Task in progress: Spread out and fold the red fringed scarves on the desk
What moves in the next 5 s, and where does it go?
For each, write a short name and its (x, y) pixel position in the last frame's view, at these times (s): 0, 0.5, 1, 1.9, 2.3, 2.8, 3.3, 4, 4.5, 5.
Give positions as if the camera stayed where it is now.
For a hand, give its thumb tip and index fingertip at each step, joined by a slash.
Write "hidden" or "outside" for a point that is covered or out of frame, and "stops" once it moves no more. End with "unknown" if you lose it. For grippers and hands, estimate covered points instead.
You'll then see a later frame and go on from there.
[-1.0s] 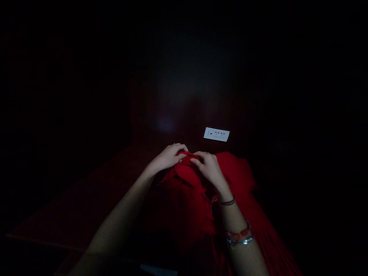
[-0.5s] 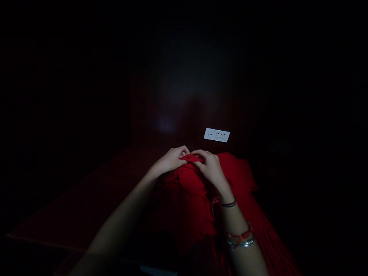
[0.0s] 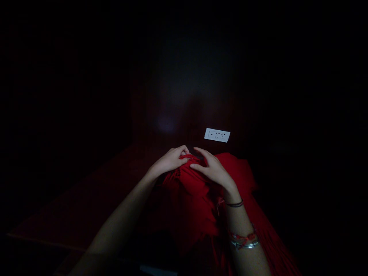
left hand: (187, 158)/(189, 157) (181, 160)/(185, 154) (176, 161)/(179, 155) (189, 156)/(189, 145) (194, 163)/(192, 145) (196, 165)/(195, 158) (197, 160)/(198, 163) (185, 157)/(185, 162) (188, 165)/(186, 166) (194, 159)/(195, 161)
right hand: (193, 164)/(193, 149) (204, 159)/(203, 151) (210, 156)/(206, 151) (203, 174)/(199, 152) (202, 154)/(201, 154) (219, 154)/(215, 149) (201, 166)/(199, 154) (221, 149)/(220, 152) (205, 156)/(204, 159) (195, 165)/(193, 162)

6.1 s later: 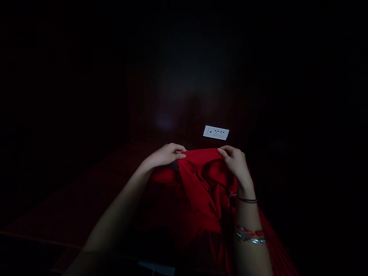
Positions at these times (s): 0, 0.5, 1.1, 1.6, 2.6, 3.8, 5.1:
red fringed scarf: (198, 192) (199, 194) (199, 198) (195, 207) (191, 209) (188, 202) (174, 177)
left hand: (186, 156)/(186, 159) (185, 162)/(186, 163) (202, 165)/(201, 157) (189, 177)/(189, 184) (190, 177)/(194, 176) (170, 159)/(168, 164) (105, 110)/(104, 124)
right hand: (218, 149)/(215, 151) (205, 155)/(207, 157) (224, 146)/(225, 145) (226, 182)/(225, 179) (210, 176)/(209, 178) (222, 190)/(225, 192) (264, 155)/(260, 157)

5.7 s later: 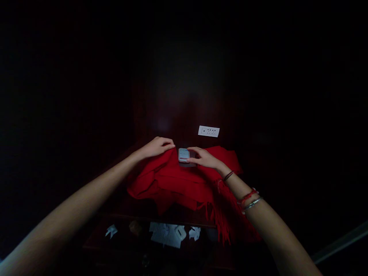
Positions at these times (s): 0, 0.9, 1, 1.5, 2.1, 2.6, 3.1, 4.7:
red fringed scarf: (173, 182) (175, 179) (174, 179) (180, 172) (179, 175) (178, 175) (181, 171) (181, 181)
left hand: (175, 146)/(173, 151) (185, 145)/(184, 149) (185, 146)/(184, 150) (167, 148)/(162, 152) (179, 148)/(177, 150) (176, 149)/(175, 150) (166, 143)/(167, 144) (157, 184)/(161, 169)
right hand: (188, 160)/(187, 150) (189, 153)/(190, 152) (186, 155)/(186, 153) (208, 142)/(207, 145) (190, 150)/(192, 151) (190, 149)/(193, 149) (201, 144)/(204, 146) (220, 164)/(218, 158)

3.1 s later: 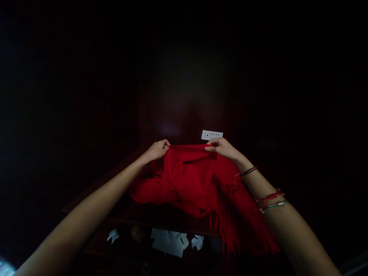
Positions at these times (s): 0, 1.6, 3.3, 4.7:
red fringed scarf: (184, 176) (184, 186) (182, 193) (193, 158)
left hand: (170, 147)/(170, 148) (160, 188)/(164, 174) (169, 175)/(170, 171) (136, 125)/(142, 124)
right hand: (205, 149)/(208, 150) (224, 170)/(222, 164) (189, 177)/(191, 167) (229, 133)/(228, 134)

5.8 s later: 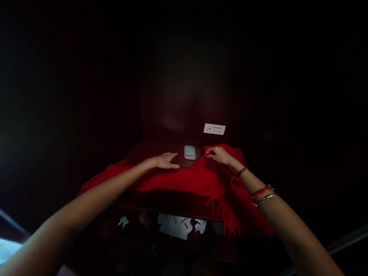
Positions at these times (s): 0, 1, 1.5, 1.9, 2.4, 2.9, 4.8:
red fringed scarf: (173, 179) (160, 147) (160, 121) (169, 166) (177, 179) (156, 136) (177, 164)
right hand: (208, 155)/(208, 158) (235, 141)/(235, 144) (301, 105)/(297, 102) (245, 133)/(243, 133) (225, 132)/(225, 132) (233, 139)/(232, 138) (255, 138)/(263, 141)

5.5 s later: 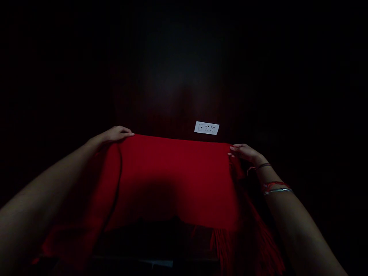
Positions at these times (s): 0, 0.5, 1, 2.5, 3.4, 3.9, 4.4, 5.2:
red fringed scarf: (161, 180) (174, 167) (173, 174) (151, 192) (155, 196) (158, 193) (157, 184) (162, 178)
left hand: (136, 135)/(132, 138) (134, 127)/(126, 126) (140, 126)/(134, 127) unknown
right hand: (230, 149)/(231, 150) (260, 147)/(261, 149) unknown

